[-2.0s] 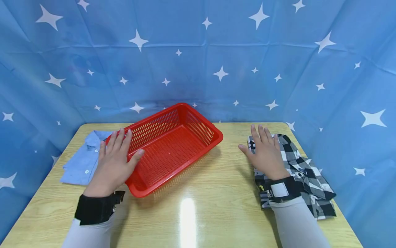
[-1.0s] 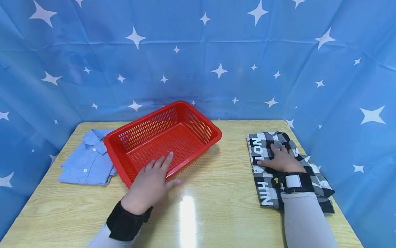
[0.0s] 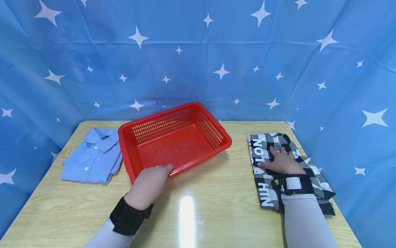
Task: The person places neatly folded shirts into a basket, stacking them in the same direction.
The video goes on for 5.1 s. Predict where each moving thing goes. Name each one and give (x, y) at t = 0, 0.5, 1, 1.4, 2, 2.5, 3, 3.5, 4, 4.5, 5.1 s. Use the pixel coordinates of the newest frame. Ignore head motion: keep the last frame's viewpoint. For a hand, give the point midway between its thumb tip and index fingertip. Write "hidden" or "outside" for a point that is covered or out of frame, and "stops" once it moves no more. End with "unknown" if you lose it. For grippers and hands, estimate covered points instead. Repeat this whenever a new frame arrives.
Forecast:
red plastic basket: (174, 143) (185, 139) (191, 133) (192, 131) stops
black and white checked shirt: (286, 174) (286, 174) (286, 174) (286, 174) (284, 177) (282, 183) (276, 188) (268, 196) (251, 201) (224, 200) (209, 200)
left hand: (170, 178) (172, 172) (175, 162) (175, 158) (173, 155) stops

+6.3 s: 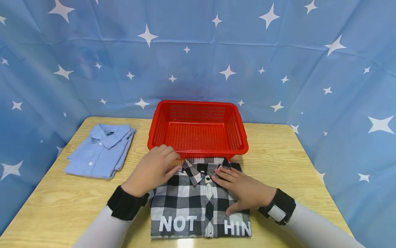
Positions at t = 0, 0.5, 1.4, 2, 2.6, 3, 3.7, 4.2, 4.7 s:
black and white checked shirt: (200, 200) (200, 200) (201, 200) (200, 200) (210, 199) (211, 164) (203, 123) (202, 128) (200, 133)
left hand: (179, 164) (170, 176) (164, 187) (165, 186) (168, 183) (165, 150) (164, 112) (165, 115) (169, 122)
right hand: (217, 195) (233, 178) (234, 184) (233, 184) (247, 180) (252, 150) (233, 108) (229, 116) (227, 118)

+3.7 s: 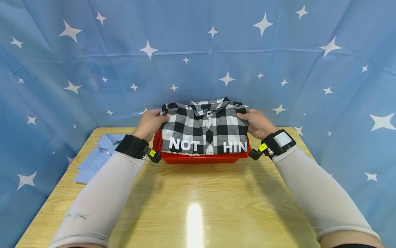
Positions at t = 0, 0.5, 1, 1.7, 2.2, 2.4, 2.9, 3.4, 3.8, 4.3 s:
black and white checked shirt: (205, 128) (204, 133) (203, 138) stops
light blue folded shirt: (107, 159) (107, 159) (107, 159) (107, 159) (107, 159) (107, 159) (107, 159) (107, 159) (112, 161) (116, 165)
left hand: (167, 119) (168, 122) (173, 129) (182, 155) (184, 153) (184, 150) (155, 133) (122, 144) (121, 153) (124, 159)
right hand: (234, 113) (231, 120) (229, 122) (221, 151) (220, 150) (219, 147) (215, 156) (221, 161) stops

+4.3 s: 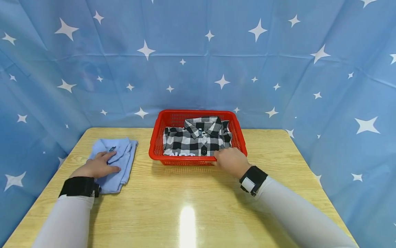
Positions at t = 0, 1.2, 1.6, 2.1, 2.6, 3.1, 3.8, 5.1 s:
light blue folded shirt: (110, 165) (136, 190) (139, 197) (151, 203) (178, 207) (198, 207) stops
left hand: (117, 160) (145, 187) (147, 198) (157, 213) (186, 211) (208, 210) (208, 208) (181, 189)
right hand: (216, 162) (215, 161) (214, 162) (214, 162) (214, 162) (213, 161) (212, 161) (219, 190)

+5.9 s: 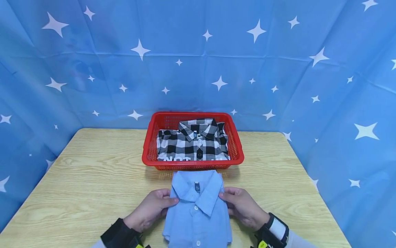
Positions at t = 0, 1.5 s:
light blue folded shirt: (197, 210) (194, 136)
left hand: (180, 197) (174, 127)
right hand: (216, 192) (211, 121)

